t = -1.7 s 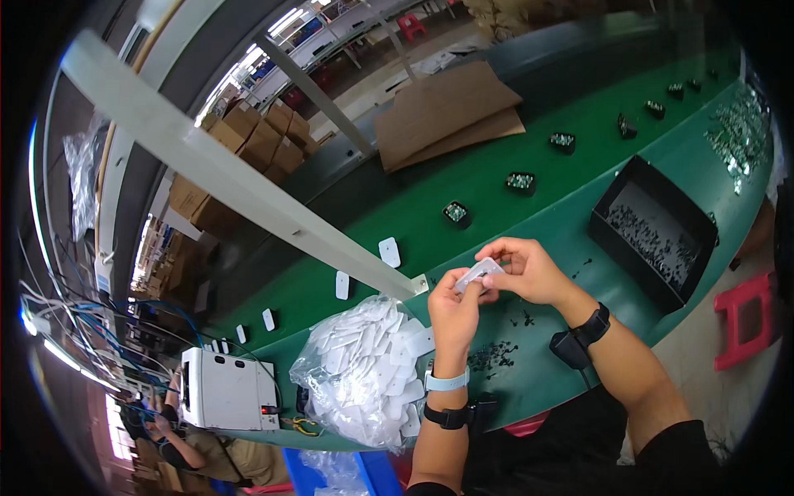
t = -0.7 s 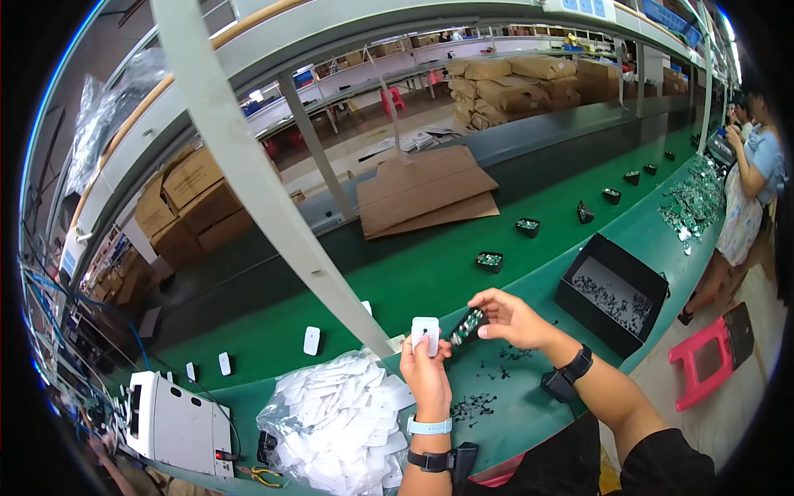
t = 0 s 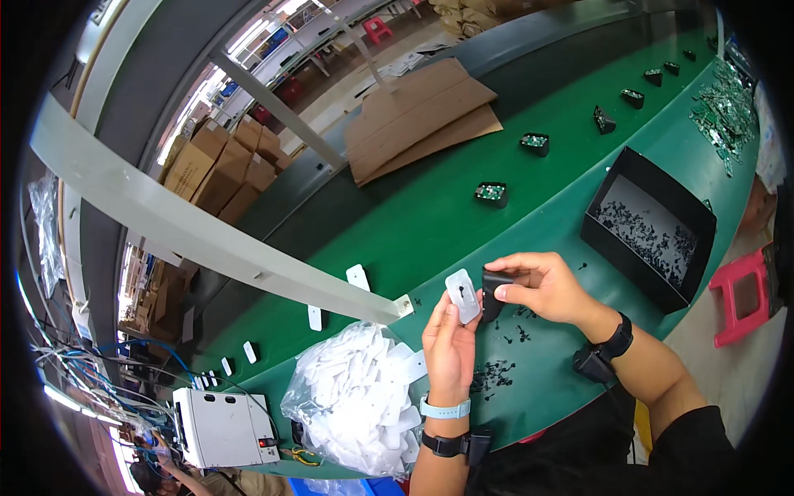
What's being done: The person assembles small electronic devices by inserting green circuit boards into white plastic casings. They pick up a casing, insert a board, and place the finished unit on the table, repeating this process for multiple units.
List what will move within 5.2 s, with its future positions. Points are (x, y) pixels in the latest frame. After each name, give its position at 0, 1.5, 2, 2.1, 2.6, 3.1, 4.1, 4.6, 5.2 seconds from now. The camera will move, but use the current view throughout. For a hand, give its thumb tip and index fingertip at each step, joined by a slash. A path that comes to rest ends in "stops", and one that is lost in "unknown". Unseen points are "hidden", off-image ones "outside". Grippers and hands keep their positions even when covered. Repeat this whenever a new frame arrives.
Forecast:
white plastic cover: (463, 295) (402, 270) stops
black casing with circuit board: (494, 293) (426, 262) hidden hidden hidden hidden hidden hidden hidden
left hand: (451, 306)/(455, 282) (462, 297)/(436, 288) (453, 306)/(439, 301) (454, 307)/(442, 304) (451, 328)/(441, 317) (423, 356)/(420, 341) (447, 305)/(448, 291) (468, 310)/(458, 289) (461, 311)/(463, 294)
right hand: (499, 292)/(486, 267) (425, 226)/(409, 188) unknown

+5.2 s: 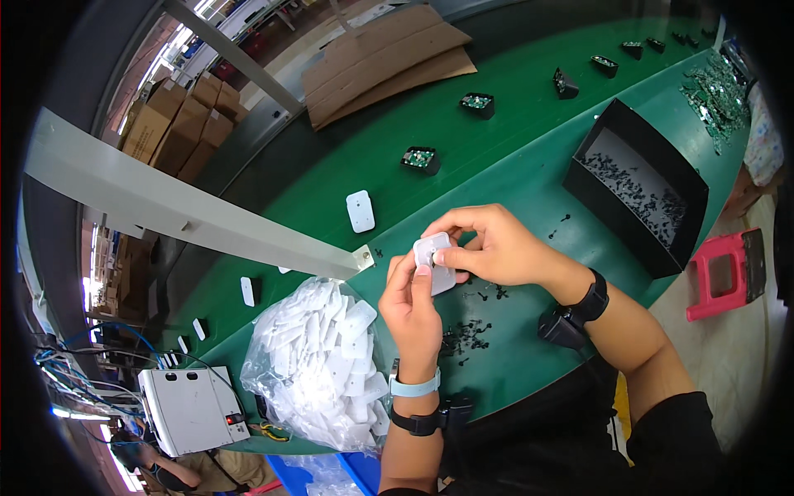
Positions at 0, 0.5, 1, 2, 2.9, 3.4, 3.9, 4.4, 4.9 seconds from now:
white plastic cover: (434, 262) (419, 255) (386, 257) (408, 246) (426, 253) (425, 247) (398, 187) (374, 203) (374, 203)
black casing with circuit board: (419, 160) (419, 160) (402, 161) (453, 240) (445, 239) (442, 234) (416, 182) hidden hidden
small black button: (434, 259) (431, 245) (390, 244) (416, 237) hidden hidden hidden hidden hidden
left hand: (427, 265)/(429, 244) (427, 253)/(425, 241) (387, 252)/(392, 245) (404, 256)/(412, 231) (440, 267)/(431, 243) (428, 264)/(415, 246) (402, 257)/(383, 247) (410, 257)/(401, 253) (407, 255)/(404, 253)
right hand: (441, 255)/(432, 240) (443, 208)/(440, 190) (399, 174)/(395, 156) (457, 236)/(451, 211) (449, 253)/(440, 226) (433, 249)/(425, 225) (401, 189)/(392, 169) (400, 160)/(397, 136) (468, 277)/(466, 271)

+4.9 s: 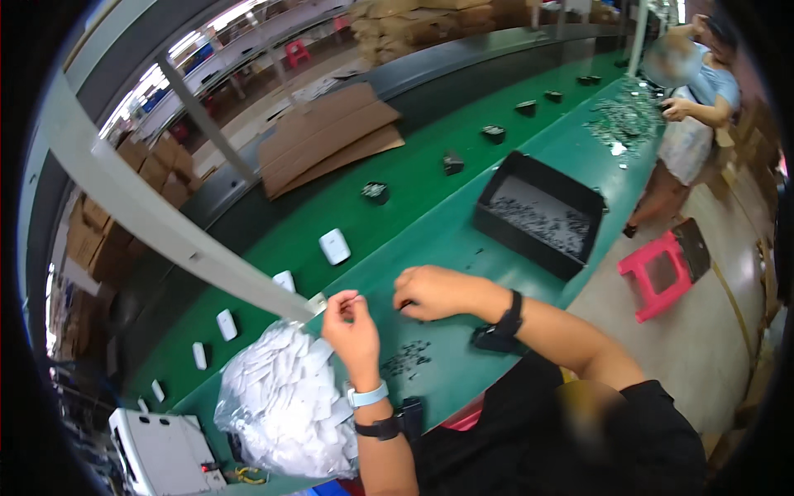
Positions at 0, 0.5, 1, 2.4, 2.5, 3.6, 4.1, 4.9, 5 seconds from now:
black casing with circuit board: (375, 192) (375, 192) (375, 192) (375, 192) (375, 192) (341, 220) (397, 304) (437, 353) (437, 353)
left hand: (357, 298)/(354, 296) (361, 297)/(360, 294) (369, 297)/(368, 294) (348, 301)/(342, 296) (347, 303)/(340, 298) (351, 297)/(344, 293) (346, 307)/(331, 297) (373, 309)/(358, 296) (371, 308)/(354, 296)
right hand: (409, 311)/(407, 308) (411, 309)/(410, 303) (562, 250)/(565, 249) (365, 299)/(360, 293) (364, 301)/(359, 295) (342, 222)/(346, 219) (396, 304)/(378, 299) (389, 300)/(383, 299) (385, 303)/(377, 298)

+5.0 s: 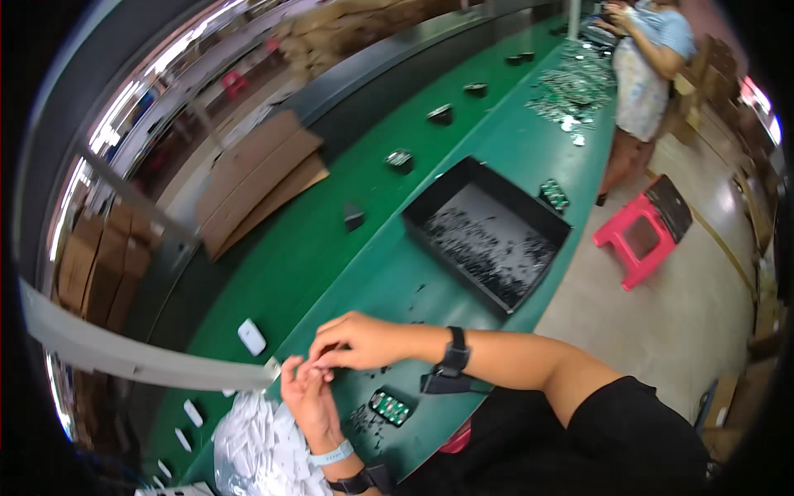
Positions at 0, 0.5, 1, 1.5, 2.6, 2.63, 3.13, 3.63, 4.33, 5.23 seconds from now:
black casing with circuit board: (390, 407) (390, 407) (390, 403) (328, 392) (319, 360) (319, 361) (313, 360) (313, 366) (302, 356) (302, 356)
white plastic cover: hidden hidden hidden hidden hidden hidden hidden hidden (279, 406) (305, 344)
left hand: (316, 368)/(298, 357) (350, 406)/(326, 399) (409, 392)/(372, 401) (346, 385)/(315, 373) (308, 366)/(313, 335) (308, 366)/(313, 335) (306, 366)/(306, 335) (310, 364)/(294, 357) (288, 416)/(273, 409) (319, 359)/(290, 348)
right hand: (324, 366)/(317, 361) (316, 351)/(315, 349) (322, 352)/(314, 349) (321, 334)/(321, 334) (335, 348)/(331, 340) (334, 348)/(330, 338) (334, 341)/(332, 327) (331, 329)/(332, 320) (324, 347)/(323, 337) (330, 351)/(331, 338)

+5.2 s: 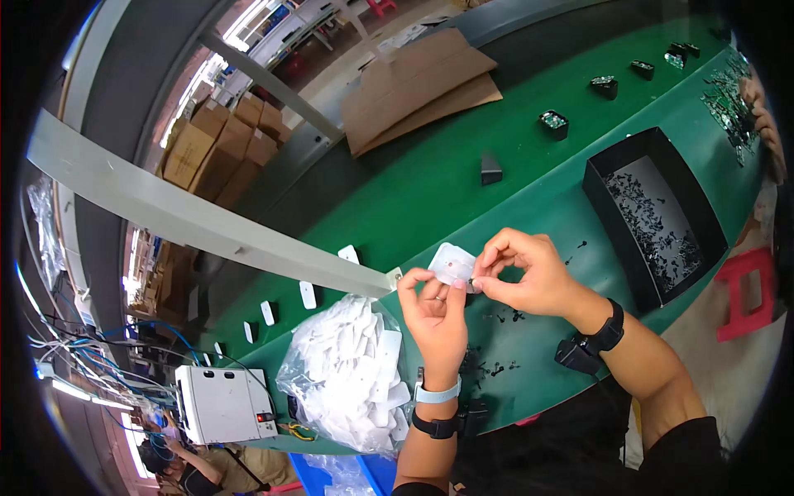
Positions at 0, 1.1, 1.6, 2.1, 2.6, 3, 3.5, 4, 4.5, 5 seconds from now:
white plastic cover: (452, 264) (472, 273) (475, 281) (476, 279) (473, 282) (473, 281) (465, 281) (468, 282) (471, 275) (475, 282)
small black button: hidden (476, 272) (477, 279) (482, 279) (479, 283) (478, 282) (474, 277) (478, 277) (480, 272) (453, 264)
left hand: (460, 284)/(432, 264) (467, 285)/(458, 262) (462, 283)/(462, 265) (475, 287)/(471, 265) (471, 287)/(469, 269) (472, 290)/(472, 269) (474, 284)/(468, 265) (473, 289)/(468, 264) (475, 288)/(468, 262) (474, 284)/(475, 268)

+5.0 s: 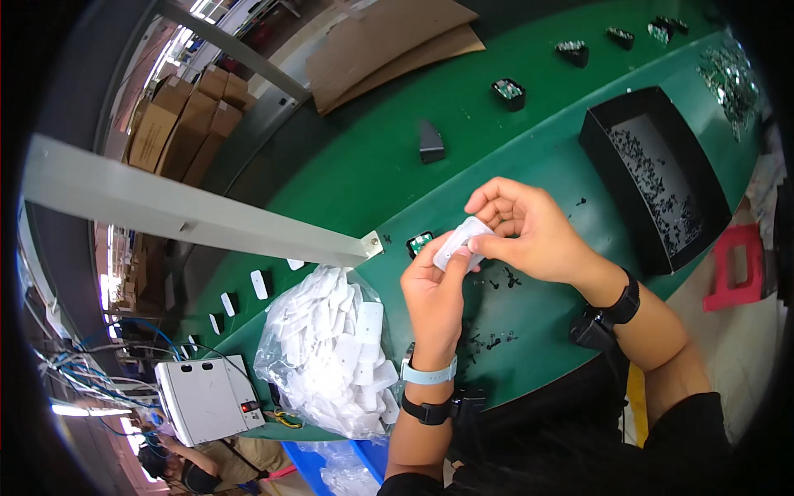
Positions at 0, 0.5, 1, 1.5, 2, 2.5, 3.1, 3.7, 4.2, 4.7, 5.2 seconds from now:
white plastic cover: (463, 244) (401, 234) (394, 232) (443, 219) (463, 217) (454, 223) (428, 158) (404, 168) stops
black casing with circuit board: (429, 143) (426, 146) (472, 207) (481, 222) (481, 217) (477, 216) (449, 143) hidden hidden hidden hidden
white plastic cover: hidden hidden hidden hidden hidden hidden hidden hidden hidden (360, 276) (439, 247)
small black button: (437, 225) (411, 219) (402, 221) (445, 212) hidden hidden hidden hidden hidden hidden hidden
left hand: (462, 246)/(461, 229) (404, 231)/(404, 215) (397, 234)/(404, 217) (433, 238)/(439, 209) (462, 249)/(456, 220) (474, 247)/(456, 223) (420, 243)/(399, 231) (413, 246)/(396, 246) (392, 302)/(377, 294) (378, 274)/(364, 262) (447, 251)/(430, 217)
right hand: (476, 242)/(469, 214) (436, 166)/(422, 149) (482, 225)/(468, 172) (478, 235)/(473, 193) (476, 242)/(467, 194) (483, 235)/(468, 192) (438, 151)/(429, 131) (491, 278)/(486, 276) (489, 281)/(488, 278) (475, 276)/(479, 270) (460, 245)/(469, 236)

